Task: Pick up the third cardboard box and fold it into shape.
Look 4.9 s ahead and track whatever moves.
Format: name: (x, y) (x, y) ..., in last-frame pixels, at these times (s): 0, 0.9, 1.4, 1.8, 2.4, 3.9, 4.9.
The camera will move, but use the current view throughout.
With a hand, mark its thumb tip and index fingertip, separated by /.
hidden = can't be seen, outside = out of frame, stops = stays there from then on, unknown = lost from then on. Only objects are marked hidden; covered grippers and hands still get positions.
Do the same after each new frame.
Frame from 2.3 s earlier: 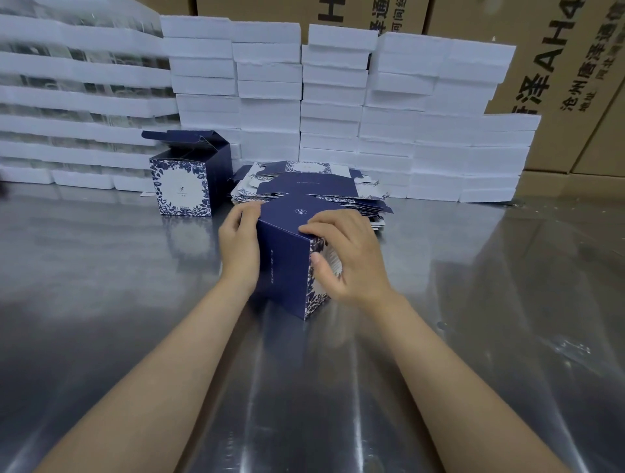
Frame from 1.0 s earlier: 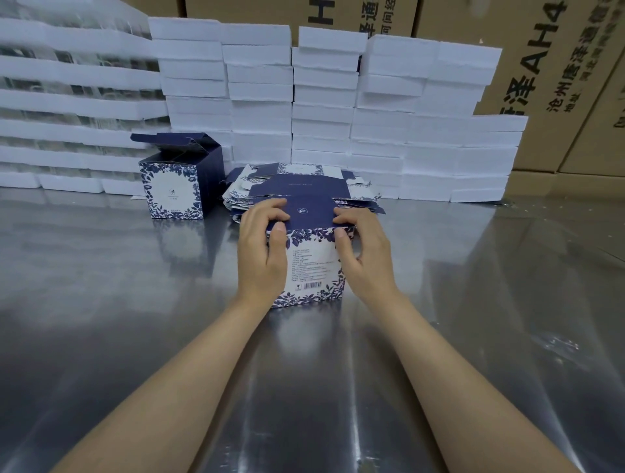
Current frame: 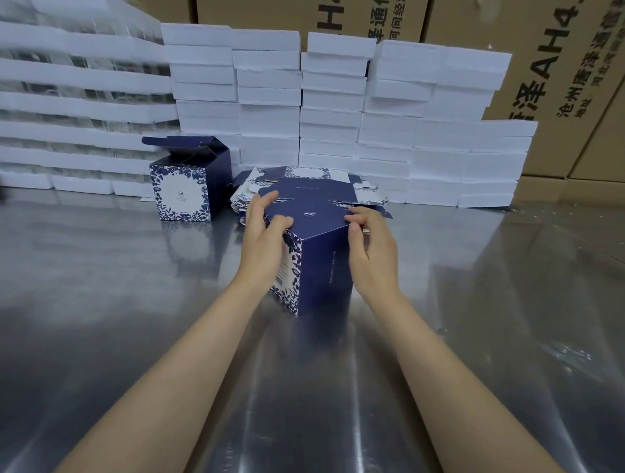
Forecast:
left hand: (290, 218)/(286, 189) (260, 204)/(267, 194) (281, 231)/(293, 209) (308, 231)/(297, 210) (295, 225)/(299, 215) (301, 205)/(300, 208) (280, 222)/(277, 201)
right hand: (355, 224)/(343, 219) (335, 237)/(333, 219) (326, 238)/(321, 221) (341, 237)/(326, 218) (336, 225)/(335, 224) (349, 204)/(350, 217) (337, 225)/(326, 211)

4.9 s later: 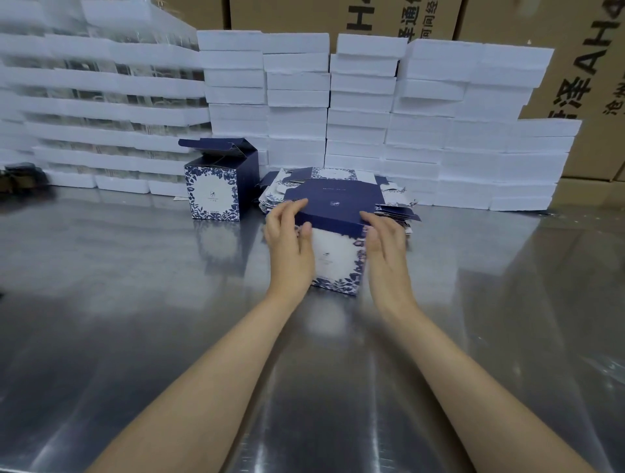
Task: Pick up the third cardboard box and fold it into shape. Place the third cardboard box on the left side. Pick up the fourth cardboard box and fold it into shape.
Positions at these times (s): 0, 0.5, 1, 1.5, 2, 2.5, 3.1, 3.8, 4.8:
navy floral cardboard box: (334, 244) (241, 219) (202, 202) stops
navy floral cardboard box: (337, 183) (337, 183) (337, 183) (337, 183) (337, 183) (333, 187) (416, 141) (338, 286) (348, 259)
left hand: (310, 222)/(308, 202) (278, 222)/(226, 196) (227, 205)/(179, 177) (316, 226)/(319, 224) (324, 246)/(333, 253) (326, 247)/(335, 254) (312, 227)/(322, 222) (287, 255)/(279, 234) (299, 243)/(302, 224)
right hand: (368, 227)/(357, 213) (313, 278)/(305, 259) (299, 293)/(290, 283) (330, 245)/(323, 246) (351, 225)/(350, 205) (345, 226)/(345, 203) (457, 126)/(460, 100) (332, 269)/(339, 268) (410, 233)/(399, 225)

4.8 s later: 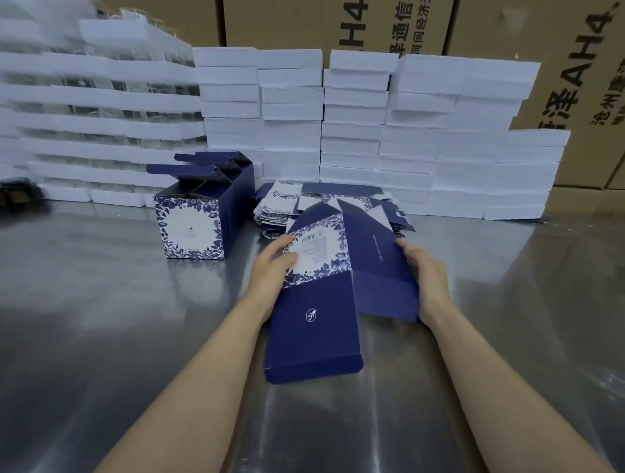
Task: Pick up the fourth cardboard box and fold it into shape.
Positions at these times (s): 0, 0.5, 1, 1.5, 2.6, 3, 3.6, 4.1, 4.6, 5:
navy floral cardboard box: (342, 273) (341, 250) (372, 213) (405, 208) (341, 247) (360, 235) (355, 239) (353, 239) (333, 243) (332, 244)
left hand: (293, 257)/(296, 237) (316, 263)/(314, 245) (330, 265)/(335, 260) (338, 243)/(361, 260) (312, 240)/(271, 219) (357, 259)/(330, 238) (304, 242)/(312, 245) (308, 242)/(310, 264) (297, 240)/(289, 242) (288, 236)/(284, 228)
right hand: (403, 245)/(393, 237) (367, 250)/(382, 225) (416, 233)/(429, 205) (384, 237)/(442, 207) (399, 247)/(391, 236) (399, 243)/(398, 247) (407, 244)/(403, 260) (373, 252)/(391, 251) (370, 249)/(382, 275) (376, 255)/(358, 251)

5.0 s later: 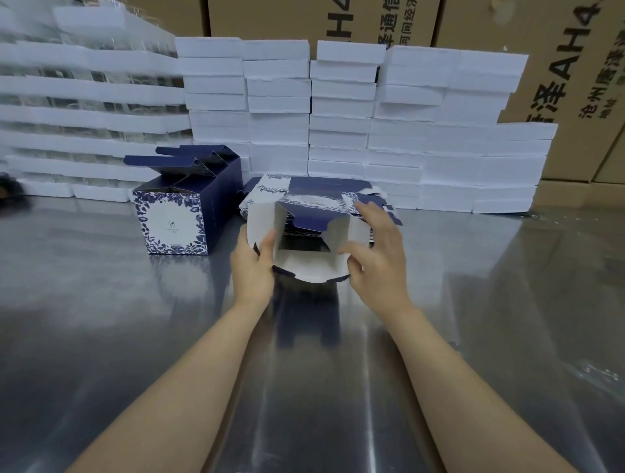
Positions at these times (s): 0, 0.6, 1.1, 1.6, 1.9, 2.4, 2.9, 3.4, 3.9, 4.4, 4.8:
navy floral cardboard box: (311, 237) (338, 224) (325, 227) (304, 232) (290, 229) (333, 235) (328, 237) (318, 239) (310, 227) (314, 219) (337, 221)
left hand: (270, 230)/(266, 222) (269, 223)/(293, 218) (292, 235)/(285, 230) (286, 229)/(272, 224) (252, 228)/(259, 226) (311, 245)/(290, 219) (304, 233)/(298, 221) (306, 244)/(289, 223) (298, 234)/(283, 214) (306, 249)/(267, 200) (317, 248)/(294, 192)
right hand: (359, 248)/(341, 245) (381, 236)/(370, 214) (346, 260)/(342, 210) (348, 264)/(333, 218) (343, 267)/(323, 225) (346, 244)/(364, 214) (342, 243)/(354, 212) (342, 242)/(343, 225) (350, 249)/(347, 216) (327, 245)/(353, 211) (337, 241)/(387, 202)

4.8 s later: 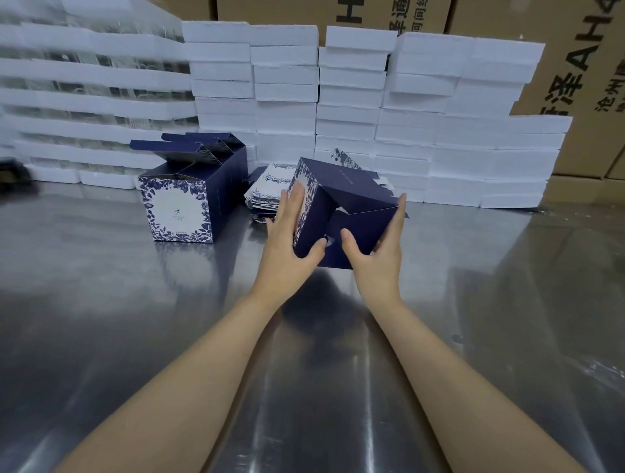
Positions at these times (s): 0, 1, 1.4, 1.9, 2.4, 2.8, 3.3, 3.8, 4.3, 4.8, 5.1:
navy floral cardboard box: (344, 211) (325, 202) (322, 224) (333, 236) (324, 210) (329, 209) (311, 219) (330, 220) (342, 208) (342, 205) (359, 220)
left hand: (323, 238)/(301, 180) (296, 217)/(282, 186) (241, 250)/(246, 223) (261, 213)/(284, 232) (305, 213)/(267, 187) (273, 218)/(277, 212) (279, 230)/(262, 224) (275, 248)/(273, 208) (289, 243)/(286, 198) (299, 242)/(302, 228) (304, 245)/(317, 206)
right hand: (343, 231)/(395, 193) (343, 237)/(378, 191) (390, 254)/(387, 220) (397, 234)/(403, 223) (354, 220)/(357, 205) (385, 221)/(379, 221) (352, 224)/(354, 215) (357, 221)/(354, 222) (376, 171)/(364, 158) (347, 157)/(401, 89) (388, 137)/(411, 127)

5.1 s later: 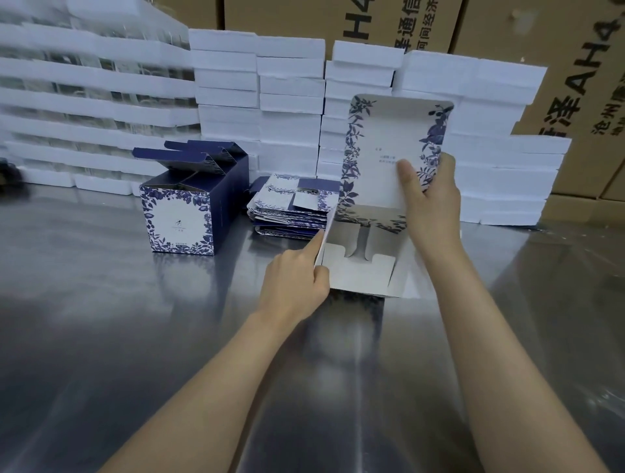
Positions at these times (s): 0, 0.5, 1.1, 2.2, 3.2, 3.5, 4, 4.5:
navy floral cardboard box: (369, 239) (363, 245) (370, 237) (391, 243) (375, 243) (375, 246) (356, 239) (360, 244)
left hand: (312, 263)/(326, 223) (314, 264)/(327, 225) (309, 258)/(311, 215) (330, 263)/(335, 219) (316, 258)/(333, 261) (319, 264)/(330, 269) (312, 253)/(324, 255) (302, 276)/(310, 274)
right hand: (403, 157)/(424, 148) (370, 203)/(380, 215) (354, 238)/(337, 253) (378, 254)/(371, 254) (330, 261)/(347, 257) (326, 261)/(339, 256) (331, 256)/(331, 243) (333, 274)/(319, 274)

